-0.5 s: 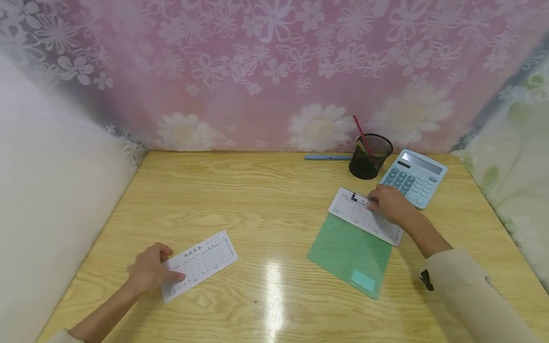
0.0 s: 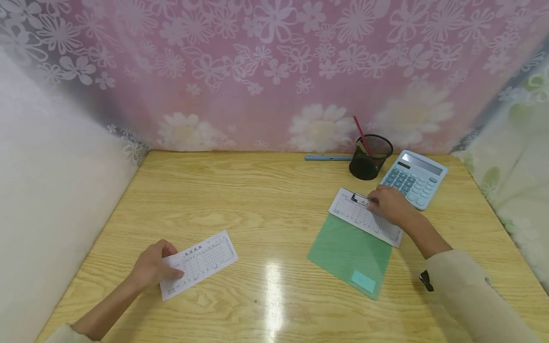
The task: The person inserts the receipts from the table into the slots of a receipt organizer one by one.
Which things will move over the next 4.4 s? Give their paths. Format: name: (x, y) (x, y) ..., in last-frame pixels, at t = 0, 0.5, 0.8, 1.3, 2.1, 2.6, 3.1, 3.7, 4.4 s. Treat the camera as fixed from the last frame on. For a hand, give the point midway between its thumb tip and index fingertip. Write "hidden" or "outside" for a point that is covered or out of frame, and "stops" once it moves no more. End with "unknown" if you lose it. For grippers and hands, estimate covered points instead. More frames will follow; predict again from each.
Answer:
white paper receipt: (198, 264) (194, 259) (192, 258) (198, 250) (254, 217) (307, 206) (344, 218) (362, 221) (366, 220)
left hand: (185, 264) (181, 259) (182, 254) (183, 256) (232, 219) (286, 204) (322, 211) (341, 216) (342, 214)

